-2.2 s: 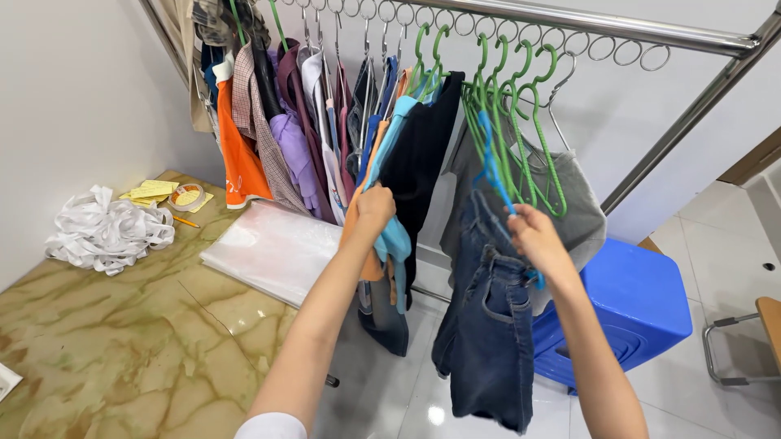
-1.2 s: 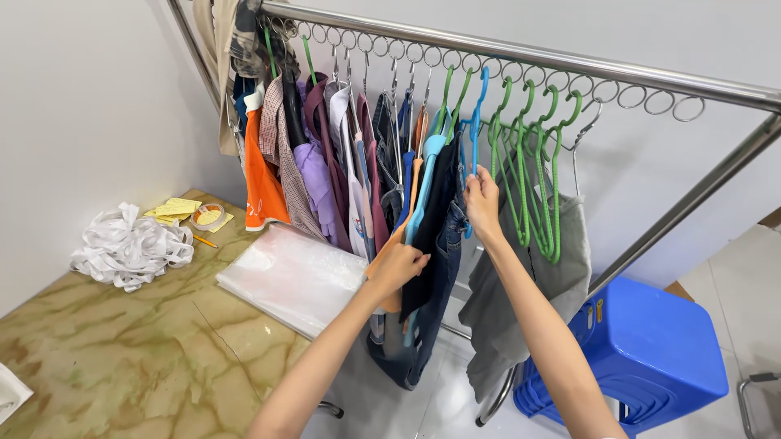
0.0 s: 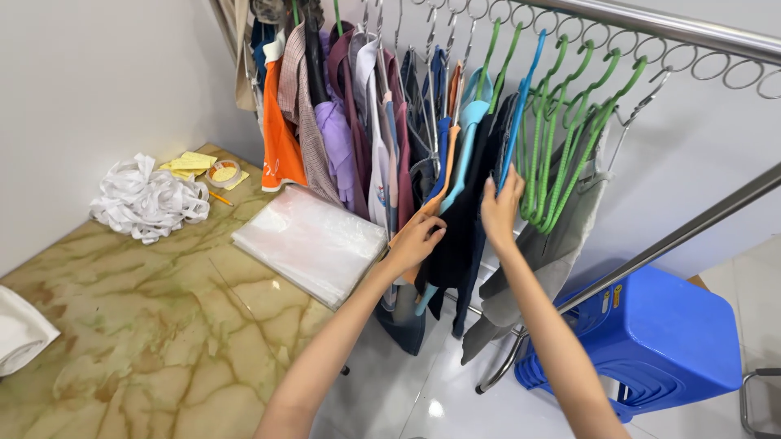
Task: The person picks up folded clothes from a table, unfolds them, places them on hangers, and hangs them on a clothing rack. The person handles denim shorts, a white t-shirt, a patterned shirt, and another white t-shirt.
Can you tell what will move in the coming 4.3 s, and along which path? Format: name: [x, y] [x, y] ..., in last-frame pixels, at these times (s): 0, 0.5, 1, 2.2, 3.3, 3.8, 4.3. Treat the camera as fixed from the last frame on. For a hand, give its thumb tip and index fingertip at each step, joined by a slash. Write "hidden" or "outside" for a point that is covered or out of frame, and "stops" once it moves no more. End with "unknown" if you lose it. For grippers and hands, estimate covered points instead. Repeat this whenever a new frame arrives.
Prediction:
denim shorts: [478, 232] [490, 220] stops
blue hanger: [517, 116] [513, 160] stops
white t-shirt: [22, 329] [22, 329] [22, 329] [19, 320] [196, 384] [275, 367] [339, 366]
left hand: [443, 231]/[445, 227] [315, 233]/[324, 232] [38, 378]/[56, 367] outside [196, 386]/[201, 384] [293, 381]/[250, 370] [269, 374]/[280, 368]
right hand: [489, 182]/[510, 164] [381, 225]/[389, 203] [125, 277]/[120, 269] [66, 342]/[95, 329] [217, 357]/[238, 359] [273, 369]/[289, 342] [334, 345]/[342, 325]

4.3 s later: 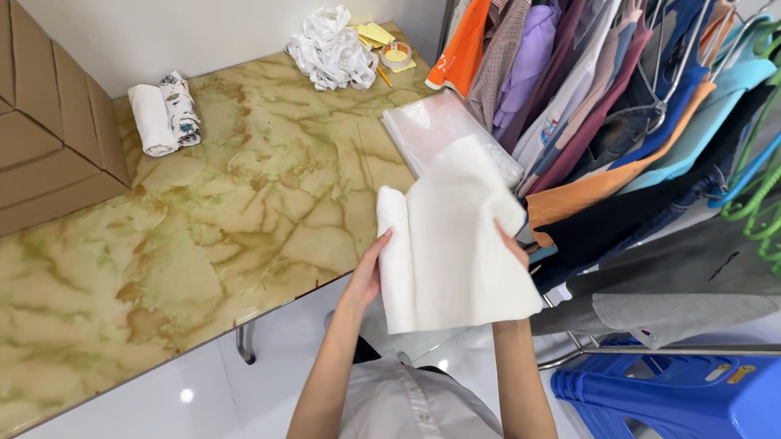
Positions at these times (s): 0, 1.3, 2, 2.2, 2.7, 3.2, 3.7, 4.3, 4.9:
white t-shirt: [454, 250] [474, 262] [486, 262] [492, 253] [456, 248] [463, 239] [473, 282] [482, 268] [522, 241]
left hand: [395, 225]/[393, 231] [465, 251]/[472, 254] [495, 224]/[489, 231] [499, 232]/[486, 228] [447, 209]/[453, 221] [442, 207]/[439, 206] [489, 251]/[490, 201] [522, 221]/[513, 224] [516, 196]/[512, 193]
right hand: [466, 228]/[474, 219] [496, 249]/[493, 261] [459, 243]/[472, 239] [463, 241]/[478, 228] [462, 254]/[481, 196] [470, 240]/[471, 226] [505, 243]/[481, 250] [524, 225]/[572, 198] [598, 222]/[593, 214]

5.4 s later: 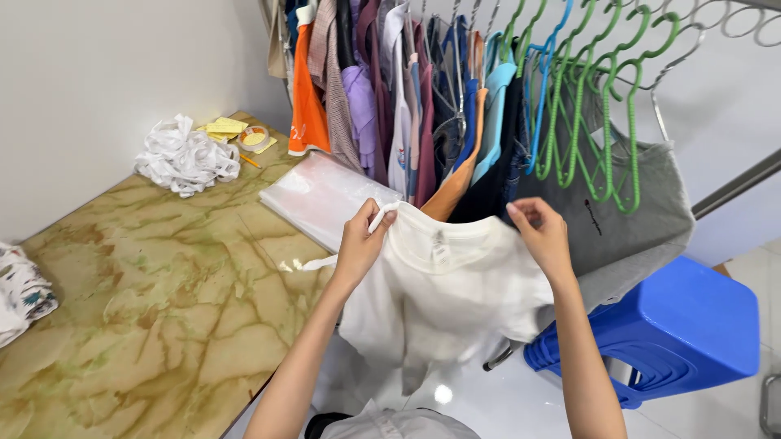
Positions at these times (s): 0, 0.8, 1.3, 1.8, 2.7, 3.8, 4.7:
white t-shirt: [439, 287] [382, 288] [393, 292] [379, 290] [336, 309] [364, 310] [364, 299]
green hanger: [554, 116] [557, 103] [580, 93] [564, 133] [375, 220] [377, 241] [388, 199]
left hand: [393, 212]/[379, 229] [381, 206]/[366, 224] [389, 208]/[376, 225] [374, 207]/[363, 222] [337, 230]/[328, 245] [332, 308]/[323, 290] [298, 232]/[305, 237]
right hand: [507, 208]/[512, 206] [534, 138]/[544, 128] [566, 125]/[554, 131] [525, 221]/[536, 229] [409, 227]/[386, 249] [400, 223]/[406, 226] [419, 225]/[407, 223]

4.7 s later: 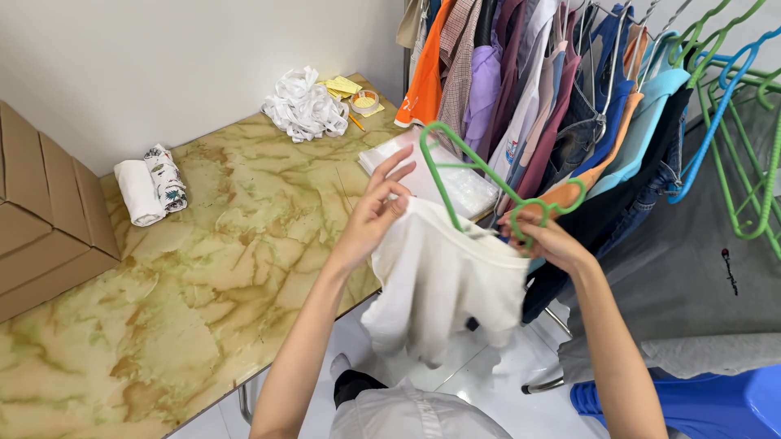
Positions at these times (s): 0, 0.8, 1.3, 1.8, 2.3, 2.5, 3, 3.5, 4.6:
white t-shirt: [442, 278] [416, 284] [420, 279] [407, 273] [403, 284] [402, 283] [425, 287] [432, 298] [451, 295]
green hanger: [488, 189] [450, 220] [449, 211] [429, 203] [423, 208] [424, 209] [431, 214] [446, 214] [467, 231]
left hand: [409, 195]/[412, 202] [361, 189]/[367, 194] [374, 183]/[385, 189] [344, 185]/[355, 186] [336, 188]/[347, 187] [334, 190]/[344, 189] [334, 205]/[345, 203] [329, 204]/[337, 209] [402, 262]/[387, 261]
right hand: [512, 223]/[500, 218] [492, 225]/[494, 248] [500, 206]/[479, 219] [467, 255]/[470, 247] [462, 264]/[459, 255] [464, 263]/[464, 263] [485, 216]/[482, 218] [495, 201]/[483, 214] [497, 198]/[478, 206]

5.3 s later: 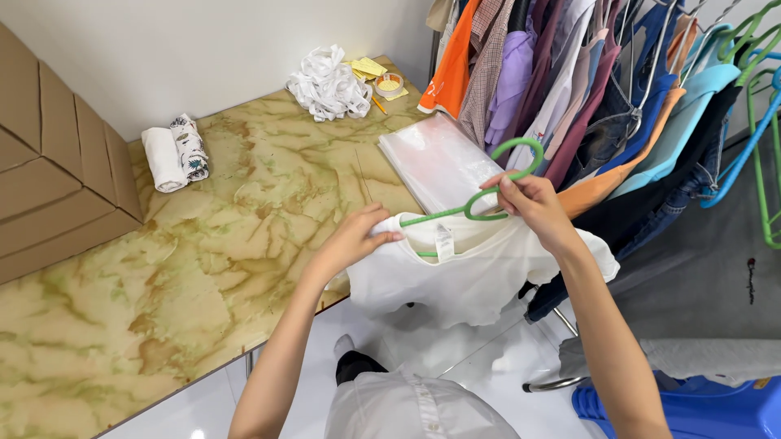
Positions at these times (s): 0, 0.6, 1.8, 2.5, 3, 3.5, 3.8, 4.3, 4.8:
denim shorts: [671, 207] [671, 207] [671, 207] [671, 207] [649, 206] [667, 181] [676, 164] stops
blue hanger: [747, 144] [747, 144] [747, 144] [747, 144] [739, 93] [746, 91] [741, 97] [747, 107] [747, 107]
white t-shirt: [464, 268] [444, 271] [678, 414] [642, 358] [648, 257] [630, 236] [638, 235] [656, 220] [631, 241]
green hanger: [473, 211] [476, 199] [647, 286] [765, 224] outside outside outside outside outside
left hand: [400, 240]/[385, 234] [419, 205]/[407, 193] [611, 227]/[628, 229] [672, 206]/[699, 181] [621, 171]/[631, 165] [628, 171]/[640, 163] [626, 205]/[642, 180] [602, 217]/[607, 193] [536, 213]/[537, 209]
right hand: [501, 177]/[483, 185] [550, 264]/[544, 226] [711, 383]/[682, 345] [705, 286]/[713, 255] [731, 193]/[737, 166] [678, 175]/[703, 146] [683, 207]/[704, 174] [637, 234]/[661, 194] [529, 221]/[540, 208]

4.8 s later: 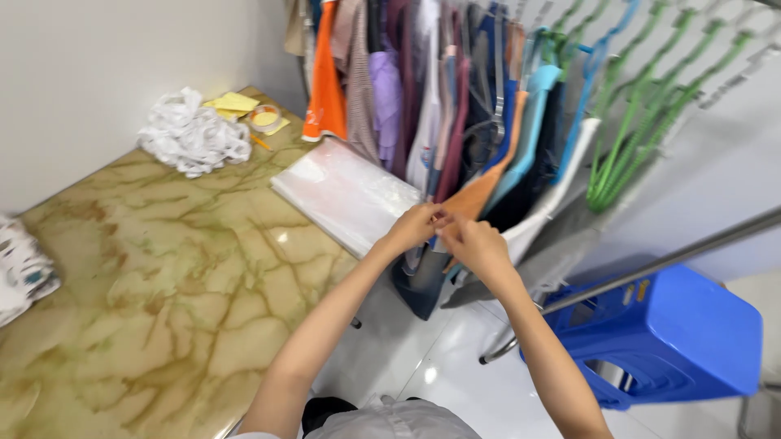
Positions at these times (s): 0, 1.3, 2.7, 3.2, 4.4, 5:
white patterned shirt: [24, 259] [24, 259] [213, 273] [262, 270] [328, 305] [378, 288]
left hand: [448, 223]/[447, 217] [31, 317]/[17, 316] [197, 293]/[212, 304] [257, 263]/[248, 266] [199, 320]/[192, 313] [375, 307]/[361, 285]
right hand: [445, 237]/[450, 219] [180, 246]/[191, 225] [217, 254]/[196, 268] [263, 260]/[273, 242] [421, 255]/[412, 265] [392, 259]/[374, 271]

